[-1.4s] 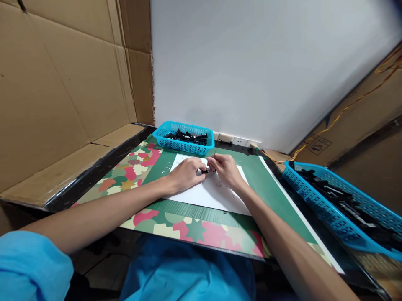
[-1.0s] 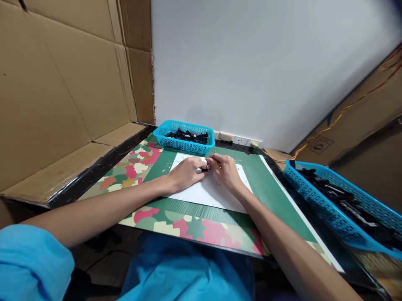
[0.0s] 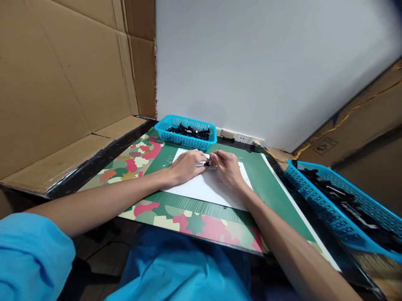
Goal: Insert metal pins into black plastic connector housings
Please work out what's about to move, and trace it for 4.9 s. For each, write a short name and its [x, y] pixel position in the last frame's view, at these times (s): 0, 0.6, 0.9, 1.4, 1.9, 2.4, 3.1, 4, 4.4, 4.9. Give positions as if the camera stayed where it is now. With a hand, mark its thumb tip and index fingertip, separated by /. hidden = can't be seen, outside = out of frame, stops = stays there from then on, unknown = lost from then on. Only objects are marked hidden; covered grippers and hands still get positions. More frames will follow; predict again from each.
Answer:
black plastic connector housing: [207, 164] [207, 163] [208, 163] [191, 142] [197, 148] [206, 161] hidden [197, 151] [191, 143] [192, 146]
left hand: [206, 166]/[211, 165] [206, 167]/[208, 168] [207, 165]/[209, 166] [199, 139]/[195, 140] [203, 152]/[204, 151] [214, 162]/[217, 165] [214, 156]/[212, 161] [205, 150]/[209, 154] [198, 142]/[202, 146] [199, 144]/[203, 149]
right hand: [212, 153]/[212, 163] [212, 155]/[211, 164] [217, 148]/[216, 158] [214, 159]/[213, 167] [218, 173]/[220, 176] [218, 159]/[219, 163] [216, 159]/[215, 160] [220, 168]/[223, 173] [218, 167]/[220, 171] [208, 160]/[205, 161]

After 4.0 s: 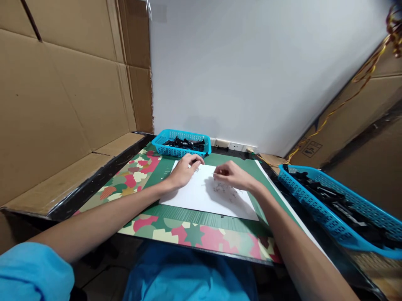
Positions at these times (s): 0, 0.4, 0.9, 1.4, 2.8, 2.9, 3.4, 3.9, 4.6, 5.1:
black plastic connector housing: [193, 162] [187, 156] [187, 158] [189, 160] [191, 164] [191, 162] [190, 163] [191, 164] [193, 166] hidden
left hand: [200, 161]/[204, 164] [193, 154]/[197, 158] [194, 156]/[198, 160] [195, 159]/[199, 163] [195, 165]/[200, 165] [194, 164]/[199, 163] [194, 165]/[199, 165] [194, 165]/[199, 166] [199, 167]/[202, 169] [205, 164]/[206, 170]
right hand: [215, 177]/[218, 182] [214, 176]/[216, 181] [204, 170]/[202, 171] [206, 171]/[208, 172] [209, 172]/[205, 171] [206, 173]/[202, 172] [206, 178]/[205, 179] [200, 176]/[198, 177] [206, 167]/[207, 171] [207, 163]/[206, 166]

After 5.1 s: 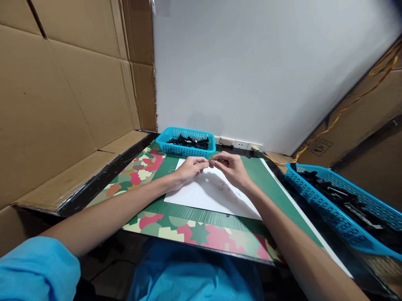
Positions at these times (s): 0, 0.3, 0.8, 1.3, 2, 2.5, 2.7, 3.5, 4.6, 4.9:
black plastic connector housing: hidden hidden hidden hidden [198, 162] [205, 169] [214, 175] stops
left hand: [210, 163]/[210, 169] [209, 159]/[210, 165] [210, 160]/[211, 166] [208, 159]/[208, 165] [208, 162]/[207, 166] [214, 170]/[217, 172] [216, 179]/[217, 174] [217, 181]/[213, 178] stops
right hand: [212, 161]/[211, 165] [212, 160]/[211, 161] [211, 160]/[212, 157] [209, 162]/[211, 163] [209, 163]/[210, 168] [222, 162]/[224, 167] [222, 168]/[226, 173] [222, 171]/[223, 175] stops

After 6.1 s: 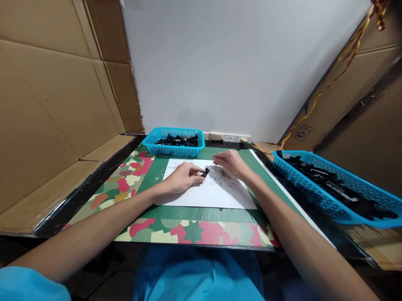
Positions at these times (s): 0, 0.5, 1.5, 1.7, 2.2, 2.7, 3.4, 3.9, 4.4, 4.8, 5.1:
black plastic connector housing: [205, 173] [206, 172] [206, 173] [227, 169] [371, 194] hidden hidden hidden hidden hidden hidden
black plastic connector housing: hidden hidden hidden hidden hidden hidden hidden [179, 124] [203, 156] [202, 165] [201, 161]
left hand: [205, 180]/[207, 172] [205, 180]/[208, 177] [204, 179]/[207, 178] [221, 182]/[230, 177] [372, 194]/[381, 192] [257, 129]/[261, 131] unknown
right hand: [214, 159]/[216, 166] [206, 156]/[207, 163] [209, 154]/[207, 161] [219, 146]/[216, 150] [217, 149]/[212, 149] unknown

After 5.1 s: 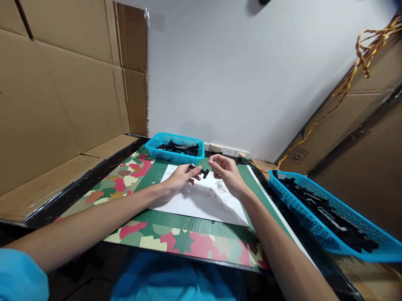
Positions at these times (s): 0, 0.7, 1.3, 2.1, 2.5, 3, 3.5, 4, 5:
black plastic connector housing: [200, 171] [200, 173] [201, 176] [199, 178] [200, 179] [200, 180] stops
small metal pin: [211, 158] [207, 163] [208, 167] [205, 172] [206, 172] [206, 172] [206, 173] stops
left hand: [202, 167]/[200, 173] [204, 168]/[205, 175] [206, 171]/[207, 176] [204, 174]/[205, 175] [206, 176]/[205, 175] [206, 176]/[205, 174] [206, 178]/[203, 173] [205, 176]/[205, 174] [202, 176]/[202, 182]
right hand: [209, 160]/[211, 164] [206, 163]/[209, 167] [206, 164]/[209, 168] [207, 173]/[206, 173] [207, 173]/[206, 173] [208, 174]/[207, 174] [209, 175]/[206, 175] stops

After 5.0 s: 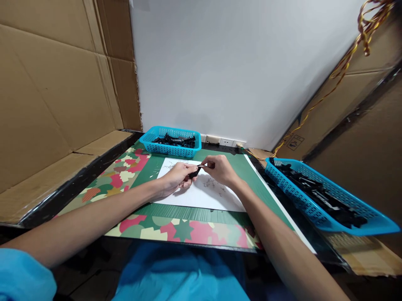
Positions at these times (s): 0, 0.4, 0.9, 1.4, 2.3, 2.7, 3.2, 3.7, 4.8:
left hand: [199, 167]/[200, 173] [198, 167]/[196, 174] [198, 165]/[198, 171] [198, 167]/[198, 172] [201, 167]/[205, 165] [195, 161]/[199, 160] [196, 159]/[198, 159] [196, 160]/[199, 159] [195, 167]/[201, 160]
right hand: [203, 166]/[202, 167] [206, 169]/[201, 170] [202, 167]/[201, 167] [205, 169]/[202, 168] [204, 164]/[207, 166] [198, 170]/[198, 171] [197, 172]/[196, 173] [196, 173]/[195, 174] [203, 172]/[190, 167]

